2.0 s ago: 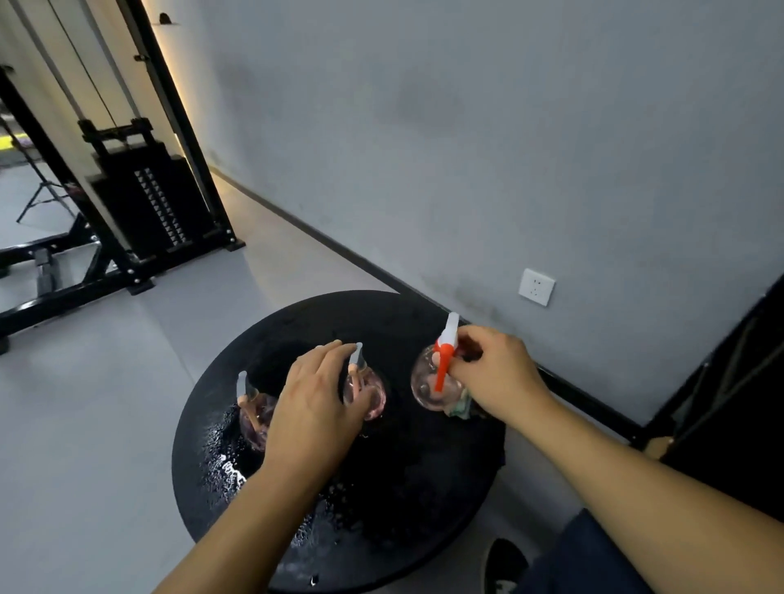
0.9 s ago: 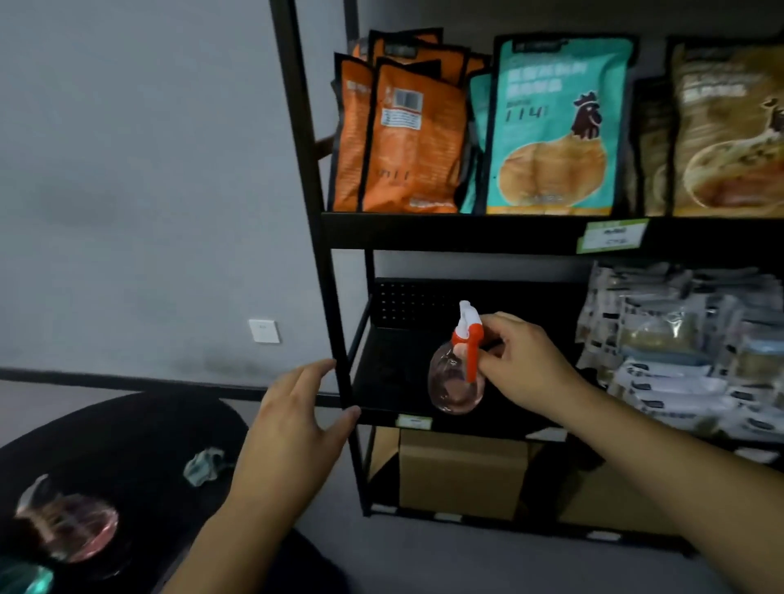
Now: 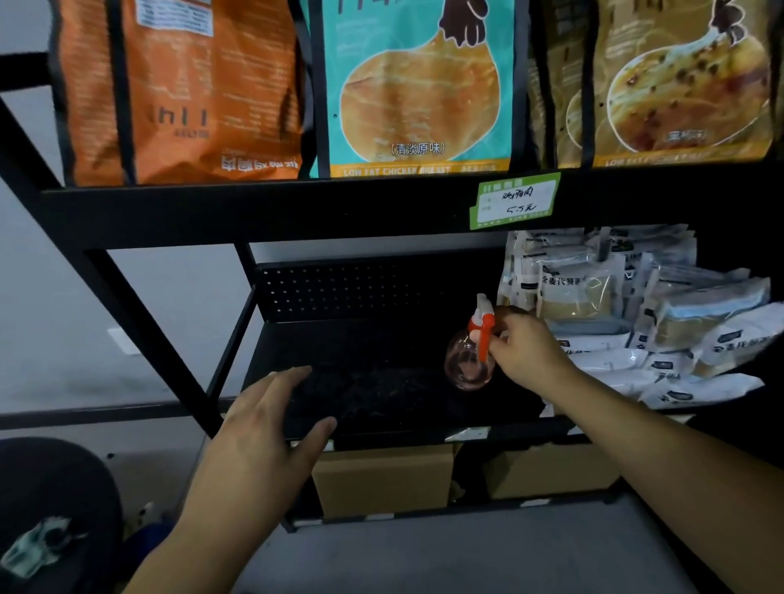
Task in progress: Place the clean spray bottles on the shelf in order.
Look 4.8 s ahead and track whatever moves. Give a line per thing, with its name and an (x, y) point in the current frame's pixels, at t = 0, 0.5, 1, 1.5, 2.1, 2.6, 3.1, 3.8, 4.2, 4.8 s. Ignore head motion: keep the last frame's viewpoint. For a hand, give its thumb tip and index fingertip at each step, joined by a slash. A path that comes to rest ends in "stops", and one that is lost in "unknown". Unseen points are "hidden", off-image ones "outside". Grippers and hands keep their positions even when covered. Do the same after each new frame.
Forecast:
left hand: (332, 418)/(307, 364) (327, 415)/(301, 361) (285, 444)/(255, 378) outside outside outside outside outside outside outside
right hand: (474, 330)/(480, 334) (474, 336)/(471, 329) (497, 389)/(502, 344) (273, 464)/(279, 377) outside outside outside outside outside outside

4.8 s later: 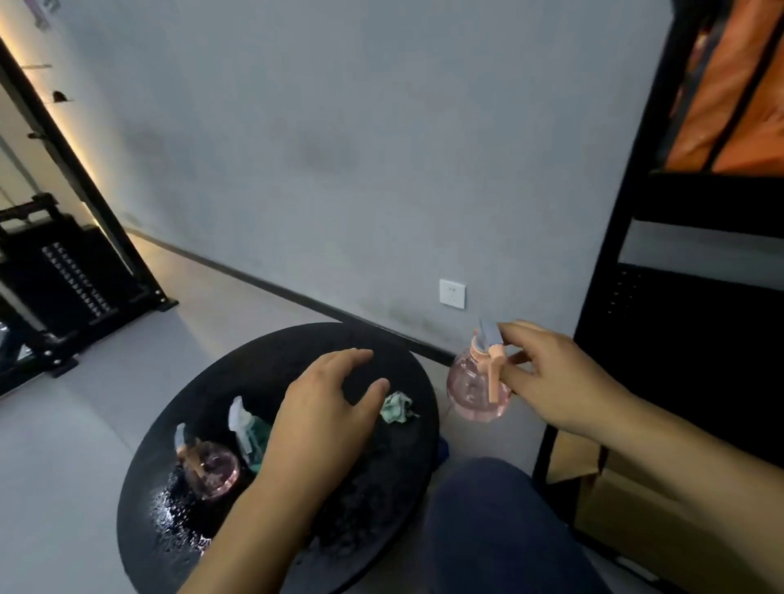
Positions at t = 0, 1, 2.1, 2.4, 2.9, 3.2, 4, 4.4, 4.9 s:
pink spray bottle with gray nozzle: (479, 380) outside outside outside stops
left hand: (384, 373)/(372, 342) (707, 395)/(688, 354) (735, 378)/(718, 343) (723, 379)/(701, 341) (534, 395)/(515, 350) (395, 418)/(379, 376) (206, 446)/(193, 427) (207, 452)/(201, 434) (225, 433)/(235, 401)
right hand: (486, 359)/(473, 340) outside outside outside (748, 406)/(763, 344) (534, 391)/(538, 340) (271, 427)/(270, 395) (252, 431)/(255, 400) (269, 415)/(275, 386)

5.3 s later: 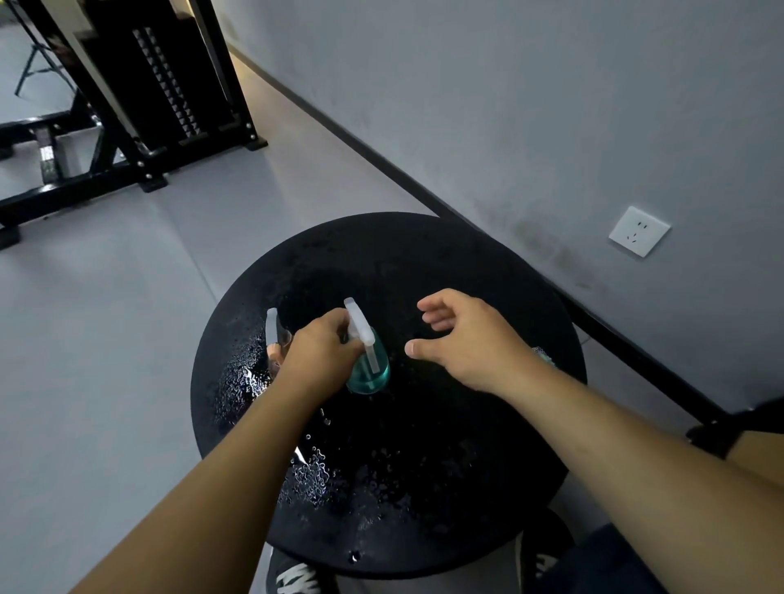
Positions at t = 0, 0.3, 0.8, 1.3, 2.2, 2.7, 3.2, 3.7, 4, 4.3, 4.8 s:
teal spray bottle with white trigger: (368, 356) (364, 358) (403, 390) (714, 451) outside outside outside stops
left hand: (361, 336)/(361, 333) (357, 330)/(362, 332) (409, 349)/(416, 345) outside outside outside outside outside outside outside (346, 434)/(316, 333)
right hand: (406, 346)/(419, 304) (434, 343)/(447, 300) (529, 376)/(543, 320) outside outside outside outside outside outside outside (483, 447)/(499, 370)

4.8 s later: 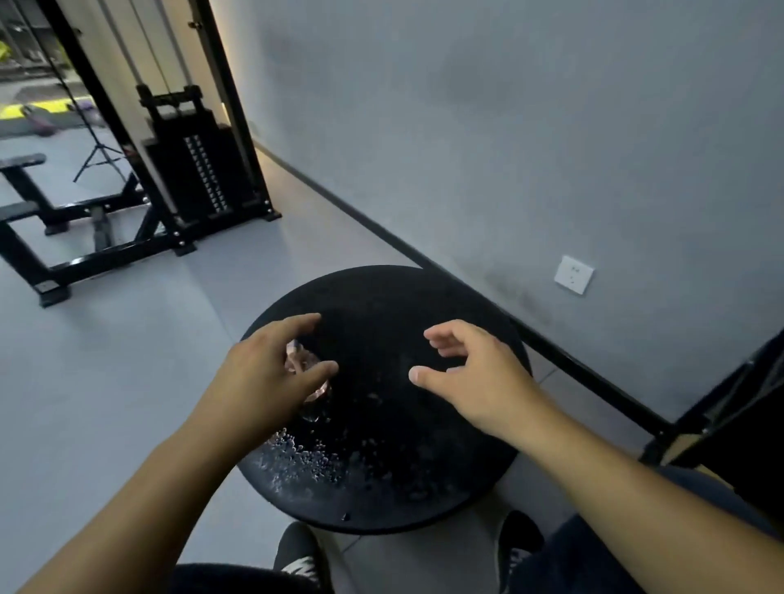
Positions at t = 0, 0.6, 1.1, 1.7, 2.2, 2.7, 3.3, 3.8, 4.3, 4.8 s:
pink spray bottle with gray nozzle: (307, 372) (307, 372) (303, 367) (314, 363) (360, 346) (514, 338) outside outside outside outside
left hand: (338, 365)/(322, 314) (274, 361)/(268, 333) (293, 354)/(292, 322) (305, 338)/(304, 317) (345, 314)/(346, 285) (497, 286)/(516, 247) outside outside outside outside
right hand: (412, 370)/(423, 334) (339, 350)/(346, 322) (348, 351)/(353, 322) (378, 347)/(386, 316) (441, 341)/(454, 305) (621, 378)/(641, 323) outside outside outside outside

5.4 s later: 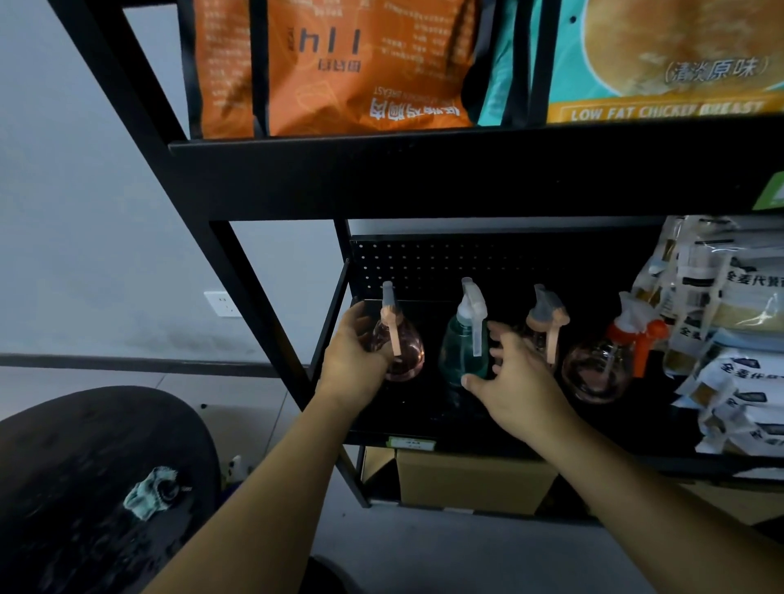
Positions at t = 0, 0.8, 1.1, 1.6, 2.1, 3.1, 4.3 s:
clear spray bottle with red trigger: (605, 361) (605, 361) (605, 361) (605, 361) (605, 361) (605, 361) (573, 348)
pink spray bottle with gray nozzle: (539, 336) (539, 336) (539, 336) (539, 336) (539, 336) (539, 336) (522, 340)
teal spray bottle with white trigger: (464, 343) (449, 338) stops
left hand: (398, 340)/(370, 303) (408, 356)/(384, 316) (407, 352)/(380, 313) (406, 351)/(376, 312) (412, 375)/(381, 344) (530, 384)/(493, 345) (520, 362)/(501, 314)
right hand: (464, 376)/(488, 320) (449, 355)/(467, 312) (446, 354)/(463, 313) (448, 355)/(462, 308) (469, 384)/(488, 333) (619, 400)/(641, 374) (566, 363)/(591, 333)

